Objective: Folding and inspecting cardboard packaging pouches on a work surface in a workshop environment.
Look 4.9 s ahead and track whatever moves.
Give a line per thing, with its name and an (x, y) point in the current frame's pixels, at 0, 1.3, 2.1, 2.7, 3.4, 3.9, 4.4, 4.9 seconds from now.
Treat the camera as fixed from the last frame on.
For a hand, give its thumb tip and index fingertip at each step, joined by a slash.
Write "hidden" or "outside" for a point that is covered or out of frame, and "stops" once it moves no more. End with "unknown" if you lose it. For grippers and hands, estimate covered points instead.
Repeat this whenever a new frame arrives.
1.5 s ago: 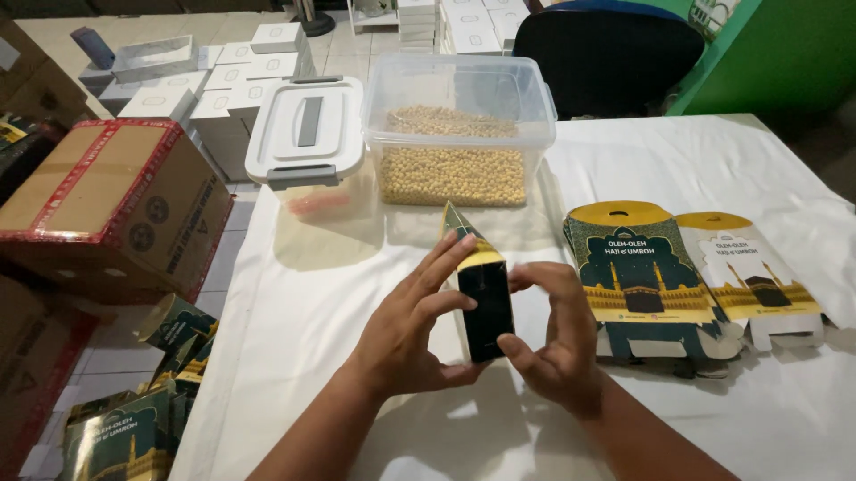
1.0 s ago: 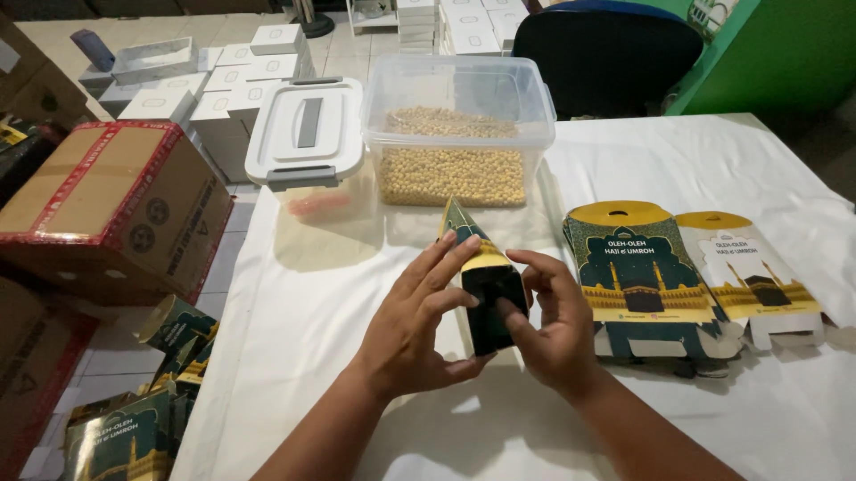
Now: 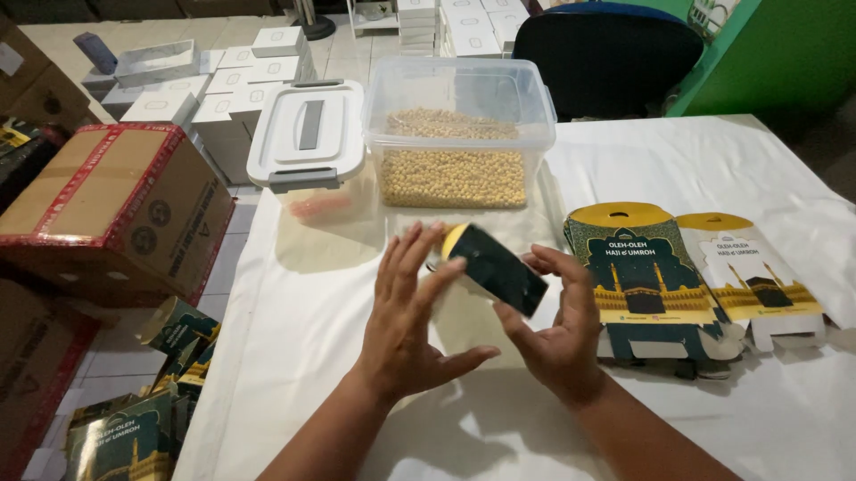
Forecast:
green and gold cardboard pouch: (490, 278) (475, 274) (470, 282) (463, 292) (470, 302) (464, 291) (467, 301) (464, 301)
left hand: (499, 350)/(462, 263) (465, 298)/(425, 255) (478, 318)/(426, 222) (468, 313)/(427, 238) (489, 350)/(452, 245) (427, 286)/(427, 262) (461, 313)/(421, 306) (462, 299)/(424, 317)
right hand: (504, 302)/(538, 251) (509, 292)/(558, 243) (521, 287)/(530, 244) (548, 283)/(537, 261) (527, 316)/(530, 305) (506, 303)/(510, 270) (499, 311)/(516, 292) (466, 330)/(454, 275)

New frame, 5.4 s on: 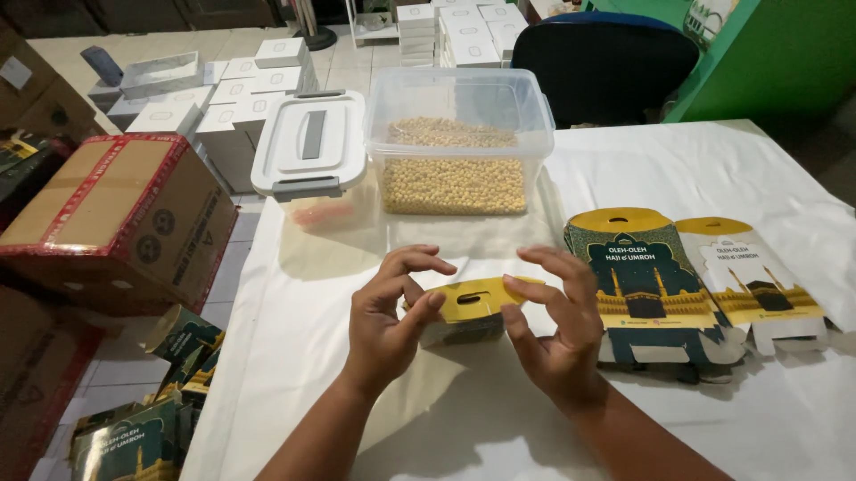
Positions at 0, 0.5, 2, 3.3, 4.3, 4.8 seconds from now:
green and gold cardboard pouch: (637, 283) (637, 283) (637, 283) (639, 286) (447, 250) (450, 260)
left hand: (441, 291)/(424, 322) (462, 326)/(425, 242) (269, 302)/(252, 266) (459, 321)/(463, 291) (400, 262)/(409, 247) (429, 286)/(405, 265)
right hand: (510, 301)/(507, 284) (513, 300)/(501, 270) (448, 360)/(442, 316) (627, 280)/(626, 266) (505, 291)/(521, 238) (506, 307)/(536, 243)

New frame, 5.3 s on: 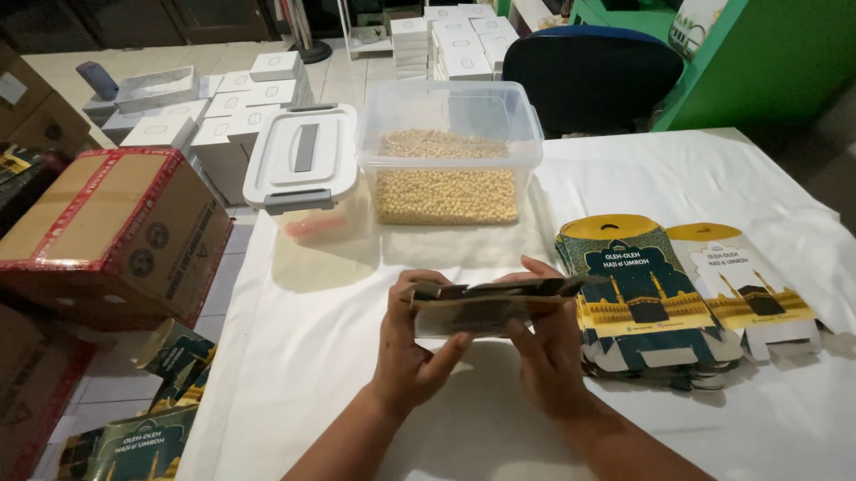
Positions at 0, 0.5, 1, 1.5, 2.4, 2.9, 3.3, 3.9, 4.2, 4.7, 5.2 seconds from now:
green and gold cardboard pouch: (488, 305) (493, 297) (493, 311) (491, 313) (489, 293) (487, 304) (485, 306) (494, 288) (490, 292) (490, 293) (485, 312)
left hand: (464, 332)/(439, 288) (475, 352)/(448, 279) (479, 323)/(445, 283) (480, 329)/(445, 316) (499, 347)/(431, 251) (478, 354)/(463, 326) (469, 340)/(459, 310) (492, 349)/(497, 329) (480, 361)/(475, 333) (483, 354)/(474, 343) (460, 347)/(410, 256)
right hand: (512, 318)/(498, 293) (517, 341)/(518, 289) (512, 321)/(524, 279) (521, 316)/(525, 296) (507, 338)/(505, 309) (505, 329)/(495, 316) (540, 325)/(518, 301) (505, 357)/(535, 327) (501, 352)/(509, 326) (504, 350)/(506, 334) (491, 406)/(527, 330)

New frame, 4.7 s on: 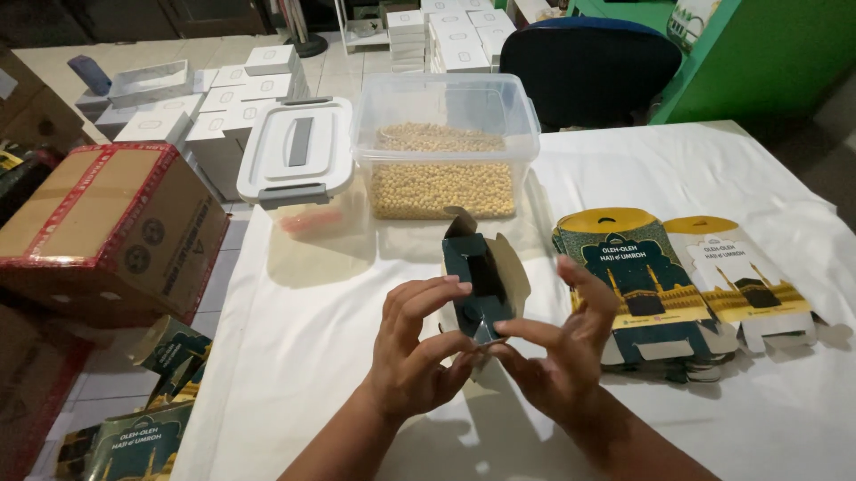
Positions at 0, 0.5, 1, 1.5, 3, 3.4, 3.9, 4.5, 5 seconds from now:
green and gold cardboard pouch: (483, 287) (479, 306) (510, 290) (494, 298) (480, 308) (477, 299) (484, 298) (485, 298) (472, 302)
left hand: (476, 349)/(468, 338) (454, 342)/(402, 250) (483, 339)/(486, 319) (509, 373)/(506, 353) (463, 321)/(442, 304) (478, 326)/(474, 316) (476, 331)/(475, 316) (473, 329)/(472, 316) (468, 317)/(457, 309)
right hand: (498, 345)/(501, 328) (485, 401)/(521, 324) (543, 297)/(534, 269) (517, 354)/(513, 333) (548, 334)/(539, 303) (484, 332)/(487, 294) (497, 312)/(495, 310) (502, 315)/(491, 308) (508, 310)/(491, 285)

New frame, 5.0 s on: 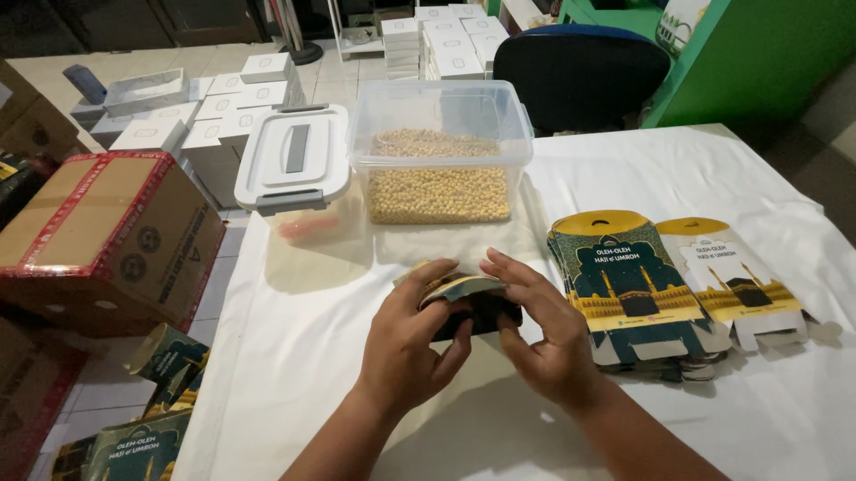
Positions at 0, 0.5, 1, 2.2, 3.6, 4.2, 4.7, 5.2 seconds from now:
green and gold cardboard pouch: (468, 303) (461, 302) (451, 303) (462, 306) (476, 306) (475, 303) (480, 305) (470, 293)
left hand: (465, 319)/(454, 311) (464, 328)/(483, 308) (463, 317)/(459, 312) (453, 351)/(425, 259) (480, 365)/(474, 321) (477, 352)/(465, 300) (479, 364)/(477, 312) (455, 360)/(397, 249)
right hand: (504, 311)/(487, 287) (487, 323)/(480, 291) (482, 326)/(480, 297) (472, 382)/(488, 309) (484, 334)/(511, 282) (495, 327)/(512, 276) (505, 324)/(520, 273) (492, 323)/(522, 272)

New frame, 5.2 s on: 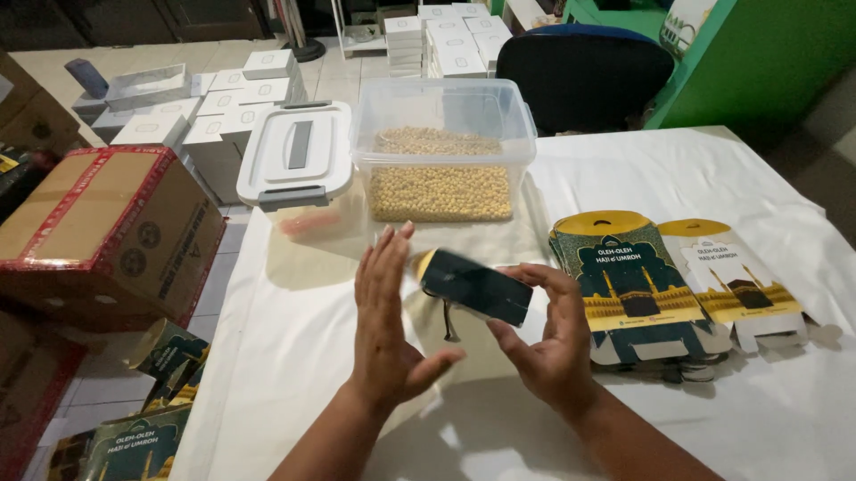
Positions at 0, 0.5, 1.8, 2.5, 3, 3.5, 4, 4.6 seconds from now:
green and gold cardboard pouch: (473, 291) (482, 315) (475, 291) (460, 296) (454, 293) (462, 316) (477, 324) (458, 305)
left hand: (459, 357)/(402, 246) (473, 374)/(456, 287) (446, 302)/(397, 231) (462, 321)/(415, 249) (480, 333)/(411, 248) (462, 323)/(462, 280) (477, 333)/(456, 283) (426, 307)/(407, 246)
right hand: (495, 321)/(526, 271) (493, 378)/(532, 265) (517, 295)/(550, 251) (501, 324)/(524, 244) (496, 316)/(488, 260) (527, 331)/(517, 307) (527, 323)/(524, 325) (510, 305)/(500, 288)

